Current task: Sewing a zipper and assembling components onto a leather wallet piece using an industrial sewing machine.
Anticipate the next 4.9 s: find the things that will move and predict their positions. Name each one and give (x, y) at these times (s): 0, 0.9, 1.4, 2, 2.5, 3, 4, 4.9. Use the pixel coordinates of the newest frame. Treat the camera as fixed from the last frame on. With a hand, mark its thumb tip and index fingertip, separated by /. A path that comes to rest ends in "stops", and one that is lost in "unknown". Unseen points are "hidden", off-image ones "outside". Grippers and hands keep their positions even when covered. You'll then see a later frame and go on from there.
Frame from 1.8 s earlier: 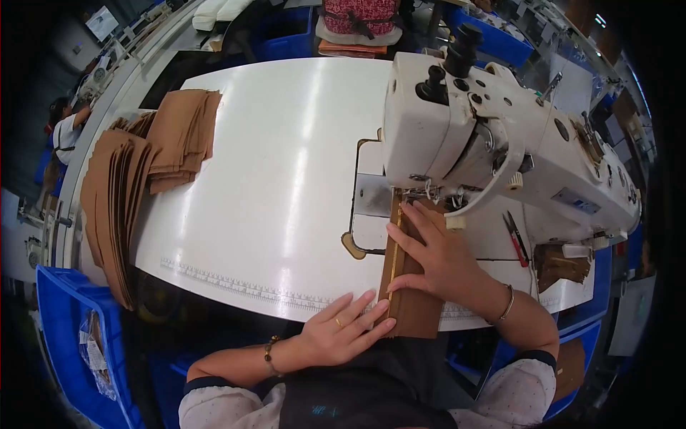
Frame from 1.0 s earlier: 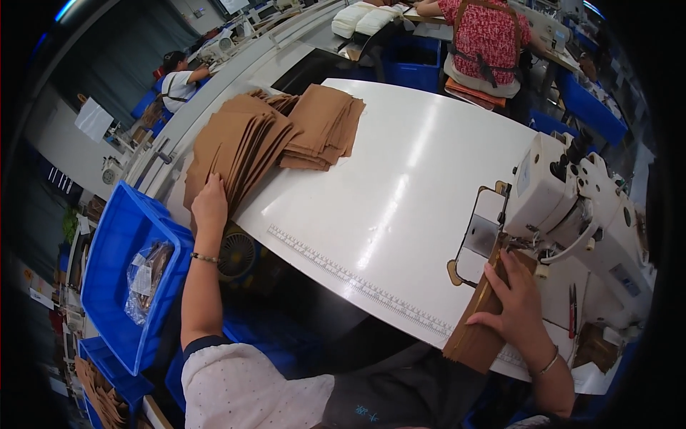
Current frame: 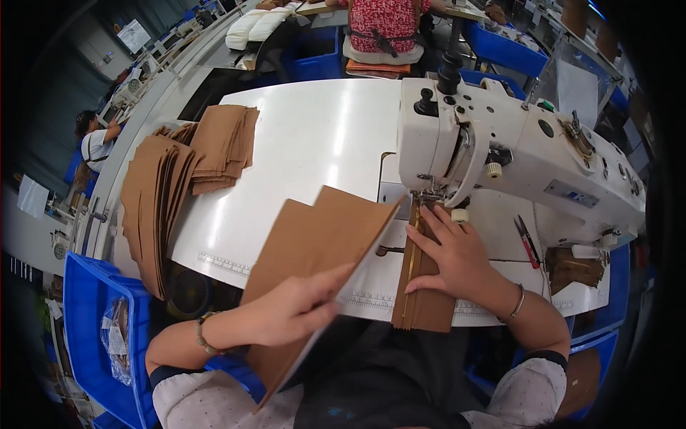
brown leather panel with zipper slot: (311, 263) (378, 294) (379, 275) (379, 262) (378, 261) stops
brown pocket strip with gold zipper: (427, 270) (445, 312) (445, 314) (450, 314) (413, 265) stops
left hand: (338, 306)/(356, 255) (397, 248)/(412, 217) (398, 220)/(406, 194) (395, 232)/(403, 207) (399, 236)/(409, 209) (399, 238)/(413, 214) (394, 240)/(411, 218) (406, 250)/(412, 219)
right hand: (407, 292)/(415, 232) (422, 272)/(415, 237) (425, 278)/(411, 237) (425, 277)/(411, 235) (426, 276)/(413, 238) (426, 275)/(416, 240) (425, 278)/(416, 238) (431, 254)/(435, 228)

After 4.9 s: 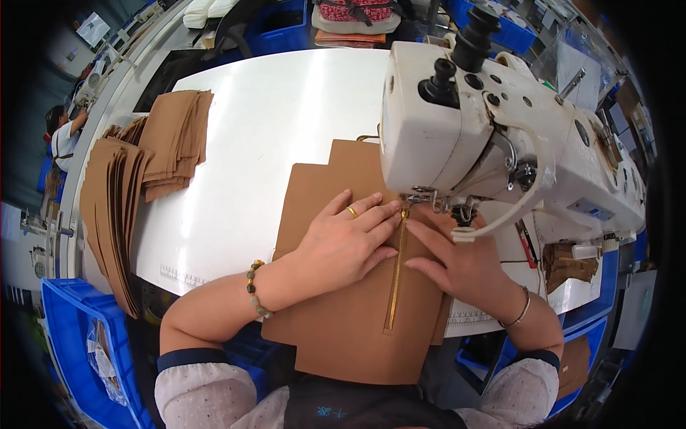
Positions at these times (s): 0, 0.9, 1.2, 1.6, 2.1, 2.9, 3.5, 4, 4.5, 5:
left hand: (390, 252)/(396, 216) (396, 250)/(397, 214) (396, 248)/(397, 212) (394, 251)/(399, 213) (394, 246)/(398, 213) (389, 252)/(397, 223) (387, 255)/(397, 232) (389, 274)/(393, 217) (387, 273)/(395, 217) (392, 262)/(393, 206)

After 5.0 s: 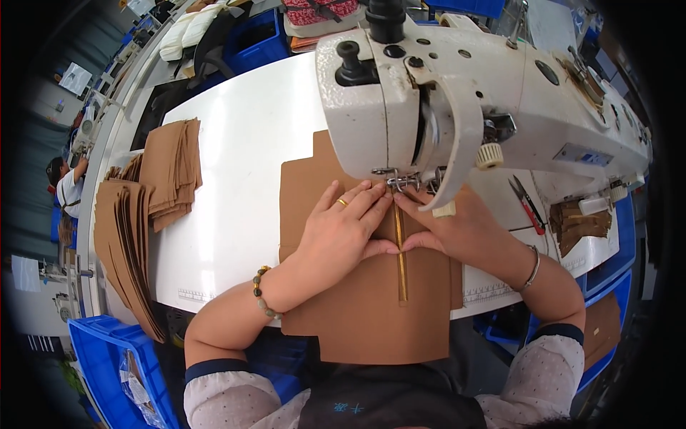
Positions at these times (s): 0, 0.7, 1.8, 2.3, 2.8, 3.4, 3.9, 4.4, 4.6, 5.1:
brown leather panel with zipper slot: (368, 249) (367, 241) (362, 233) (367, 242) stops
brown pocket strip with gold zipper: (401, 245) (398, 236) (418, 278) (401, 236) stops
left hand: (393, 250)/(385, 195) (391, 244)/(382, 193) (363, 279)/(355, 290) (381, 333)/(397, 297) (385, 330)/(399, 300) (400, 341)/(398, 302) (396, 335)/(395, 299) (393, 310)/(388, 248) stops
right hand: (409, 252)/(406, 203) (406, 235)/(416, 207) (414, 316)/(407, 301) (410, 329)/(401, 312) (415, 326)/(404, 312) (428, 332)/(419, 327) (417, 315)/(414, 293) (416, 304)/(409, 265) (413, 300)/(405, 245) (414, 302)/(409, 245)

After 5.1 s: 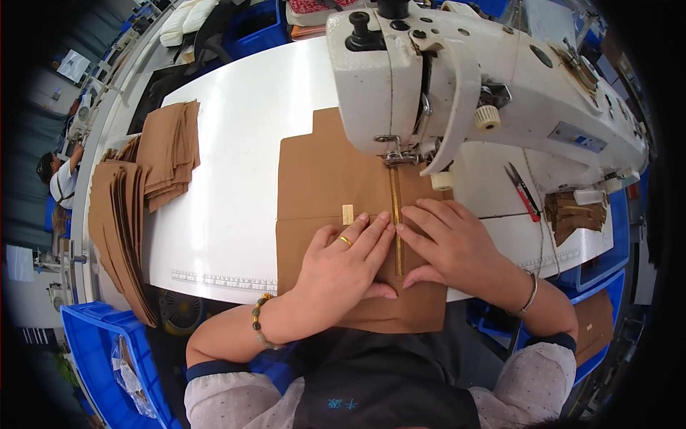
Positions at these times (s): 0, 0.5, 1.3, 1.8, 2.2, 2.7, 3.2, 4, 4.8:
brown leather panel with zipper slot: (362, 219) (363, 193) (362, 174) (362, 174) (358, 161) (346, 162) (340, 148) (340, 142) (339, 139)
brown pocket strip with gold zipper: (397, 218) (397, 196) (394, 182) (394, 182) (394, 180) (393, 179) hidden hidden hidden
left hand: (390, 292)/(389, 224) (389, 263)/(387, 196) (386, 246)/(379, 200) (389, 254)/(389, 207) (392, 233)/(387, 188) (394, 236)/(387, 193) (392, 225)/(385, 181) (393, 222)/(385, 180) unknown
right hand: (410, 284)/(406, 226) (409, 259)/(405, 204) (410, 250)/(404, 212) (409, 250)/(401, 212) (406, 232)/(403, 193) (405, 227)/(406, 198) (404, 218)/(400, 184) (403, 217)/(397, 183) (401, 210)/(398, 180)

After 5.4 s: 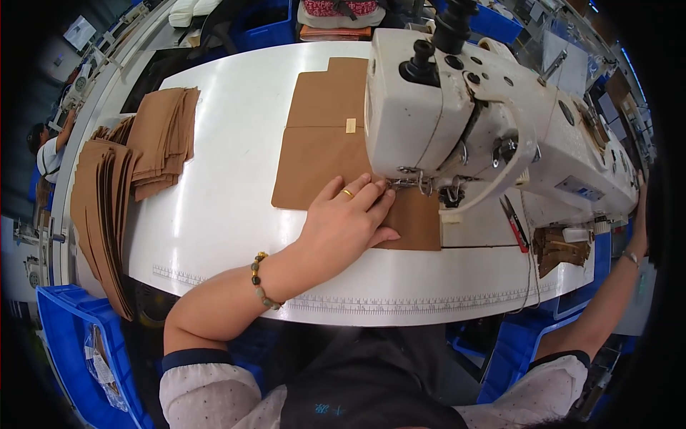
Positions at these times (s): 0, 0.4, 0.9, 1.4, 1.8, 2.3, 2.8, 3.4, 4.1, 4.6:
brown leather panel with zipper slot: (352, 145) (340, 150) (322, 160) (343, 180) (443, 197) (439, 201) (442, 203) (464, 221) (450, 210) (430, 201)
brown pocket strip with gold zipper: hidden hidden hidden hidden (463, 231) (443, 243) (453, 243) (474, 269) (466, 211) (430, 212)
left hand: (394, 235)/(388, 193) (391, 238)/(386, 195) (388, 235)/(383, 195) (416, 255)/(424, 210) (371, 250)/(391, 227) (373, 250)/(394, 225) (395, 223)/(417, 191) (409, 244)/(435, 209) (376, 236)/(392, 209) (368, 227)/(384, 207)
right hand: (644, 175)/(642, 173) (641, 186)/(633, 184) (644, 191)/(636, 186) (628, 217)/(623, 202) (627, 215)/(622, 199) (639, 194)/(630, 184) (632, 196)/(622, 185) (432, 317)/(434, 304) (492, 361)/(493, 336) (424, 247)/(418, 212)

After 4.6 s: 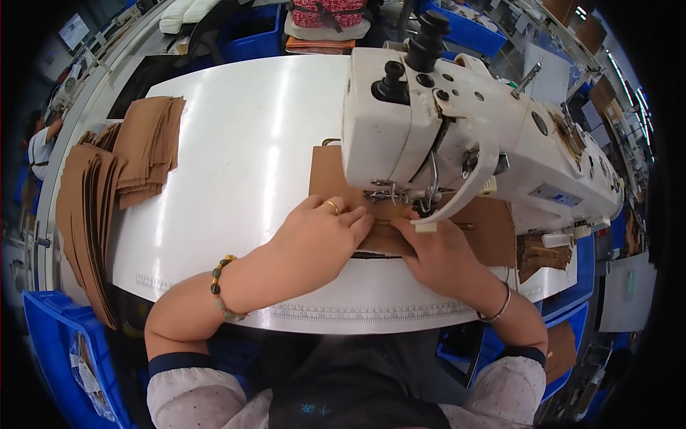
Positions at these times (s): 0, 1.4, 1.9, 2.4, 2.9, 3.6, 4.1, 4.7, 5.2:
brown leather panel with zipper slot: (407, 212) (372, 203) (385, 206) (393, 206) (399, 209) (393, 200) (392, 198) (393, 197) (394, 210)
brown pocket strip with gold zipper: (407, 223) (414, 212) (415, 211) (415, 209) (410, 208) (410, 208) (411, 208) (411, 206) (396, 203)
left hand: (346, 238)/(362, 218) (360, 164)/(365, 152) (348, 258)/(358, 220) (361, 247)/(367, 208) (367, 243)/(369, 207) (375, 243)/(373, 207) (376, 240)/(372, 207) (378, 241)/(374, 206) (364, 245)/(367, 208)
right hand: (402, 257)/(395, 223) (382, 262)/(383, 224) (371, 290)/(373, 224) (381, 281)/(385, 211) (420, 279)/(427, 223) (621, 212)/(617, 205) (632, 193)/(626, 193) (627, 211)/(617, 202) (413, 237)/(418, 227)

